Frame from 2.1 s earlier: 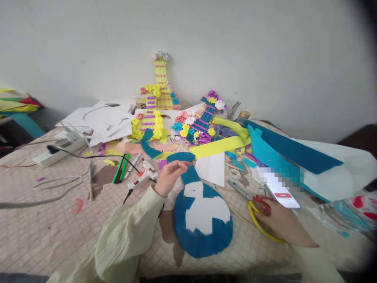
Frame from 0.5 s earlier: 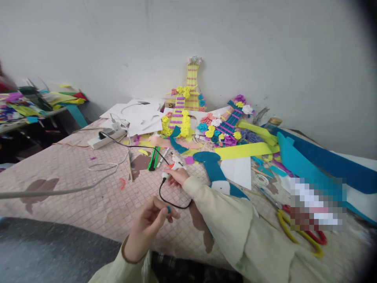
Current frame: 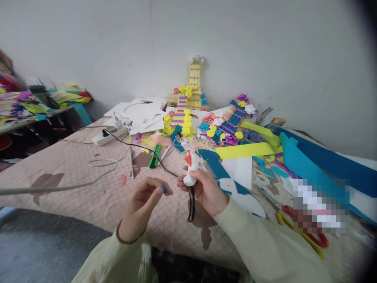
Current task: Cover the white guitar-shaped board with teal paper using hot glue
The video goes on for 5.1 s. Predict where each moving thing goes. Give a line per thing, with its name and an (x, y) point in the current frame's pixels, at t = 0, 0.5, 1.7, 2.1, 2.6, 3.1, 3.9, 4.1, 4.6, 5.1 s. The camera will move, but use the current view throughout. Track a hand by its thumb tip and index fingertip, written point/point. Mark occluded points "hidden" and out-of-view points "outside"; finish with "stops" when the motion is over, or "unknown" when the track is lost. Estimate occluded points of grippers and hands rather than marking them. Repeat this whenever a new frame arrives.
white hot glue gun: (191, 164) (240, 184) (258, 177) (258, 174) (262, 175) (245, 169) (228, 163) stops
small teal paper scrap: (164, 189) (200, 184) (228, 184) hidden hidden hidden (196, 162) stops
left hand: (162, 187)/(164, 193) (202, 181)/(196, 184) (233, 184)/(225, 188) (232, 183)/(225, 185) (227, 181)/(221, 183) (199, 160)/(198, 162) (199, 162)/(200, 164) stops
right hand: (188, 173)/(185, 169) (230, 219)/(212, 211) (234, 182)/(233, 181) (234, 178)/(235, 175) (242, 179)/(240, 178) unknown

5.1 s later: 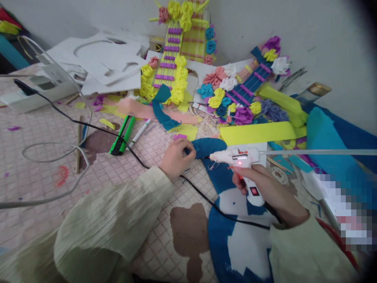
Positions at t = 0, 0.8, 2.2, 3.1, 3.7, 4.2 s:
white hot glue gun: (240, 159) (240, 160) (145, 150) (151, 152) stops
small teal paper scrap: (187, 151) (188, 151) (116, 212) (212, 153) (203, 158) (208, 158)
left hand: (193, 151)/(195, 154) (193, 151)/(195, 154) (107, 220)/(105, 233) (213, 153)/(210, 158) (201, 162)/(201, 163) (204, 159)/(205, 162)
right hand: (232, 166)/(239, 185) (231, 167)/(238, 187) (143, 149)/(162, 158) (223, 160)/(221, 163) (209, 156)/(208, 158) (212, 157)/(209, 159)

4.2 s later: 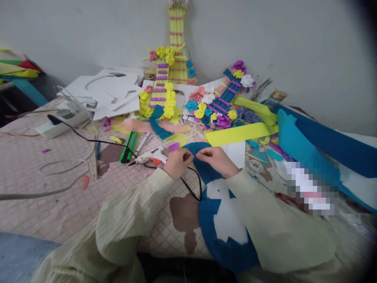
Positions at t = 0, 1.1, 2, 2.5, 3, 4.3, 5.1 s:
right hand: (196, 155)/(196, 157) (197, 154)/(196, 157) (196, 154)/(195, 157) (195, 155)/(195, 157) (195, 154)/(194, 157) (273, 143)/(271, 149) (272, 220)/(270, 225)

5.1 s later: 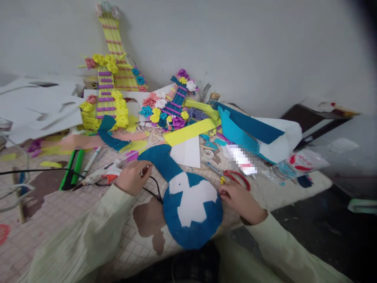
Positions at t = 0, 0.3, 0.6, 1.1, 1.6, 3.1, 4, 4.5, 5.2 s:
thin wooden stick: hidden (225, 178) (212, 169) (170, 166) (171, 169) (170, 167) (183, 159) (186, 139) (156, 146)
left hand: (151, 168)/(152, 166) (151, 168)/(153, 167) (156, 171)/(156, 174) (156, 171)/(155, 170) (157, 171)/(155, 160) (157, 171)/(155, 162) (156, 170)/(152, 157) (168, 182)/(168, 172) (171, 184)/(170, 176)
right hand: (223, 194)/(222, 199) (234, 177)/(233, 178) (215, 167)/(211, 163) (183, 174)/(176, 171) (181, 176)/(175, 173) (182, 174)/(172, 169) (192, 167)/(187, 163) (177, 150)/(178, 151) (154, 156)/(152, 158)

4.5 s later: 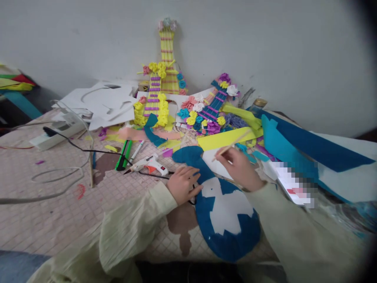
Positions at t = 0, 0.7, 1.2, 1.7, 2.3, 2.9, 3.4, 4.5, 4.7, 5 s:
thin wooden stick: (229, 147) (192, 148) (192, 149) (195, 147) (198, 145) (191, 150) (192, 149) (196, 147) (192, 147) (224, 133)
right hand: (217, 156)/(217, 157) (189, 157)/(187, 158) (189, 157)/(187, 158) (190, 155)/(188, 155) (191, 154)/(188, 153) (188, 157)/(186, 157) (190, 156)/(188, 156) (192, 155)/(189, 155) (190, 155)/(189, 155) (220, 153)/(218, 148)

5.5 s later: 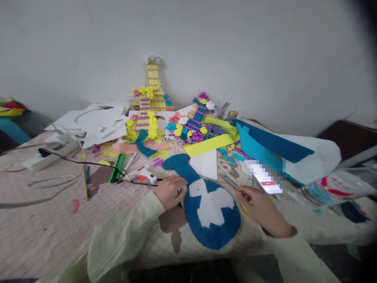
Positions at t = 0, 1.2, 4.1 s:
white hot glue gun: (141, 174) (136, 177) (13, 192)
guitar-shaped board covered in teal paper: (206, 200) (197, 204) (191, 206)
thin wooden stick: (234, 185) (229, 176) (229, 176)
left hand: (183, 190)/(189, 186) (152, 181)/(145, 194) unknown
right hand: (236, 193)/(235, 191) (214, 215)/(221, 201) (212, 211)/(216, 195)

